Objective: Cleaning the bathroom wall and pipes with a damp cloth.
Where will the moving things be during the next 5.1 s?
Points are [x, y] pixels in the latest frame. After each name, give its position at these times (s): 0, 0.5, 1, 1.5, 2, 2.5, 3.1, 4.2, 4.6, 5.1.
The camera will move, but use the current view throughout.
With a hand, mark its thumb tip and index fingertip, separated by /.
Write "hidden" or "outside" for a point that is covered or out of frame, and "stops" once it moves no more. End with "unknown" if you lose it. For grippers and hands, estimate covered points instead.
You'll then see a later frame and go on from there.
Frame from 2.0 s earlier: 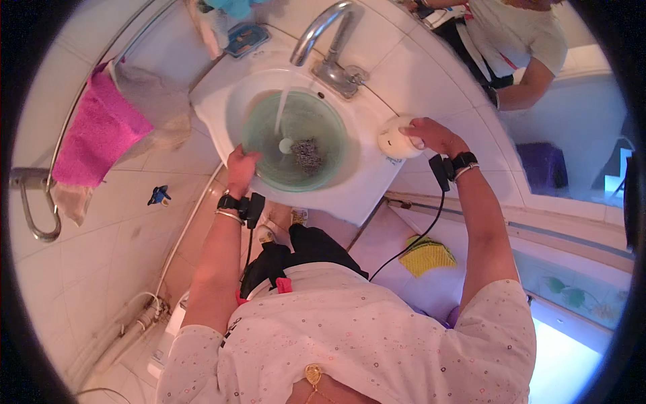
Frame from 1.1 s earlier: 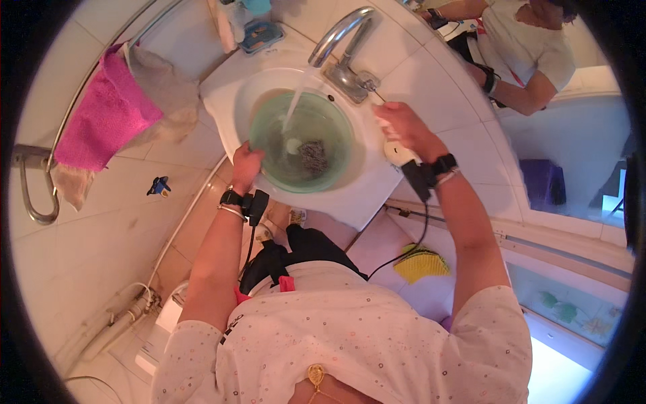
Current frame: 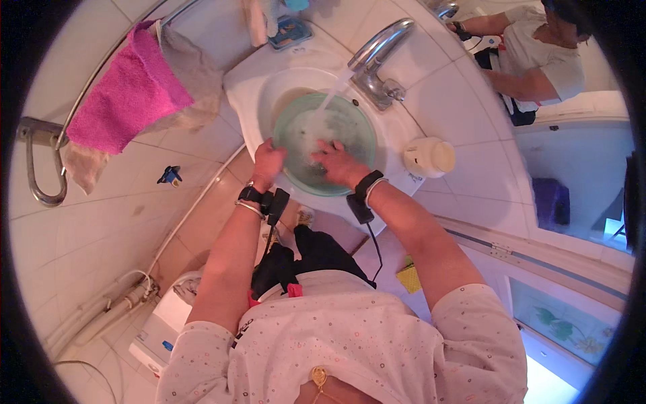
steel wool scourer: [323, 159] [334, 157] [338, 151] stops
right hand: [331, 172]/[316, 151] [340, 152]/[330, 146] [391, 102]/[396, 117] [395, 92]/[400, 106] stops

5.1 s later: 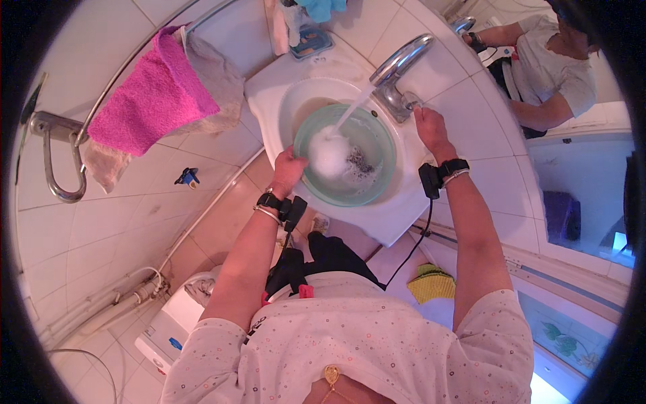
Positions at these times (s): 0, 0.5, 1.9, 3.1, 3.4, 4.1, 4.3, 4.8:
green plastic basin: [345, 155] [343, 155] [352, 151] [199, 262] [190, 298] [193, 332] [195, 324] [207, 312]
steel wool scourer: [358, 162] [358, 162] [358, 162] [207, 242] [202, 268] [197, 310] [196, 313] [185, 327]
chrome faucet handle: [414, 102] [412, 102] [396, 63] stops
left hand: [304, 159]/[305, 146] [304, 158]/[305, 146] [312, 149]/[315, 140] [217, 277]/[206, 260] [212, 308]/[201, 295] [215, 340]/[204, 334] [221, 335]/[212, 331] [238, 323]/[232, 320]
right hand: [414, 104]/[420, 115] [415, 105]/[419, 116] [395, 187]/[387, 173] [243, 233]/[213, 224] [221, 268]/[205, 271] [198, 317]/[192, 311] [195, 323]/[188, 319] [197, 317]/[198, 316]

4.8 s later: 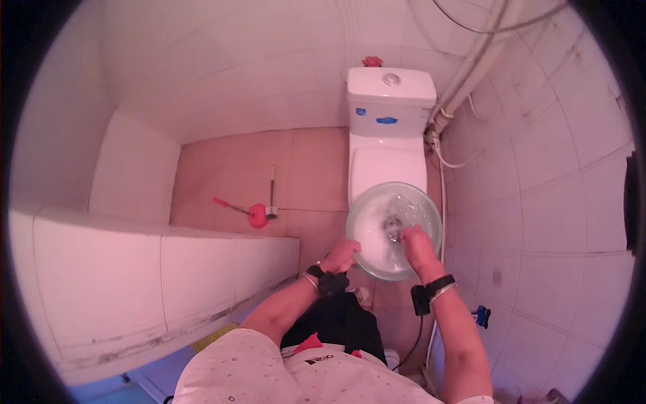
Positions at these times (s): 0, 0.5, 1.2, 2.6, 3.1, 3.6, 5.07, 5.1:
green plastic basin: [394, 231] [370, 210] [386, 194] [397, 189] stops
beige cleaning cloth: [396, 213] [396, 213] [415, 250] [439, 287] [459, 338] [452, 354] [555, 287] [557, 287]
left hand: [355, 246]/[362, 241] [330, 231]/[330, 227] [351, 210]/[352, 207] [467, 291]/[473, 302] [481, 339]/[486, 339] [483, 358]/[486, 355] [570, 315]/[571, 312] [570, 317]/[572, 313]
right hand: [405, 237]/[403, 235] [407, 244]/[406, 238] [425, 255]/[424, 251] [457, 325]/[474, 310] [516, 365]/[521, 336] [478, 366]/[503, 360] [447, 389]/[449, 383] [445, 390]/[447, 384]

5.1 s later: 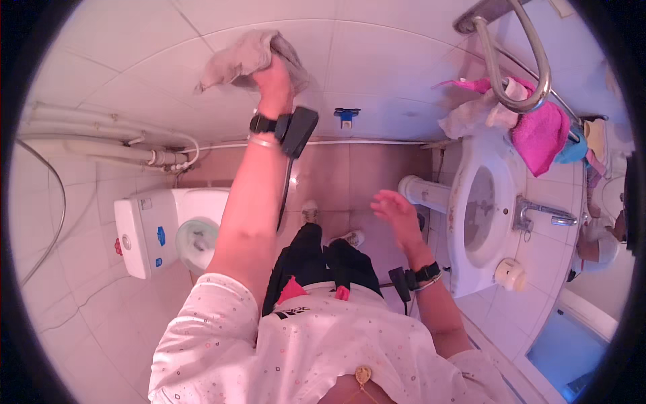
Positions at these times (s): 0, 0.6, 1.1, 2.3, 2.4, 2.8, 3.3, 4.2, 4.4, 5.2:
beige cleaning cloth: [252, 59] [259, 70] [258, 109] [275, 129] [267, 129] [219, 129] [194, 141] [239, 188] [231, 175] [288, 149]
left hand: [267, 38]/[267, 33] [292, 61]/[286, 50] [279, 92]/[269, 89] [260, 126]/[264, 120] [255, 124]/[261, 119] [214, 120]/[217, 116] [207, 130]/[203, 134] [240, 183]/[230, 185] [237, 170]/[236, 174] [293, 153]/[288, 154]
right hand: [382, 201]/[380, 192] [406, 206]/[402, 200] [378, 188]/[375, 184] [309, 184]/[304, 178] [302, 193]/[297, 191] [281, 211]/[277, 213] [331, 150]/[312, 148] [310, 156]/[307, 155] [313, 160]/[311, 158] [336, 156]/[333, 154]

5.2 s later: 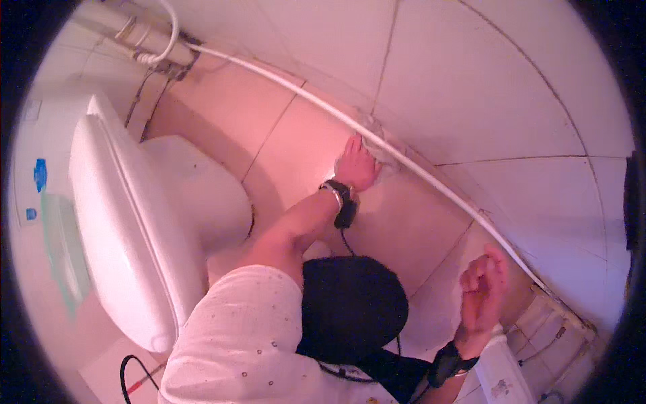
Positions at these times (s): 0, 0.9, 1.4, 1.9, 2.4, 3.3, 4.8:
beige cleaning cloth: [373, 147] [237, 143] [339, 130] [244, 120] [287, 84] [385, 149] [259, 70]
left hand: [379, 161]/[367, 156] [241, 132]/[225, 130] [340, 136]/[334, 121] [256, 118]/[247, 119] [301, 91]/[287, 80] [378, 156]/[388, 147] [271, 65]/[268, 67]
right hand: [490, 259]/[486, 246] [471, 249]/[470, 239] [487, 265]/[486, 253] [483, 252]/[483, 241] [450, 240]/[449, 231] [472, 289]/[472, 278] [568, 233]/[575, 211]

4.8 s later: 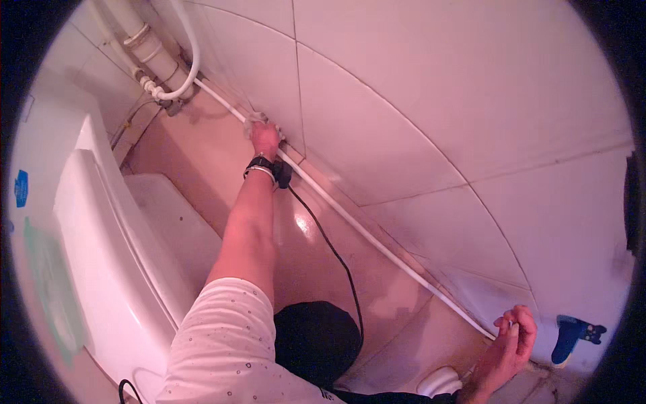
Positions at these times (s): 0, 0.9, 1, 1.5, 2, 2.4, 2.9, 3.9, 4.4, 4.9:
beige cleaning cloth: [260, 126] [251, 119] [255, 117] [308, 164] [327, 173] [339, 189] [414, 259] [389, 237] [497, 267] [432, 254]
left hand: [273, 125]/[269, 125] [267, 127]/[264, 127] [269, 131]/[267, 132] [332, 182]/[327, 182] [324, 184]/[322, 182] [335, 188]/[330, 188] [410, 253]/[408, 252] [394, 226]/[385, 225] [522, 250]/[514, 238] [444, 247]/[444, 243]
right hand: [513, 323]/[521, 310] [531, 313]/[536, 299] [525, 306]/[530, 293] [505, 289]/[506, 275] [505, 287]/[504, 273] [497, 295]/[499, 276] [493, 349]/[500, 337] [461, 373]/[467, 361] [468, 376]/[477, 364] [462, 388]/[470, 376]

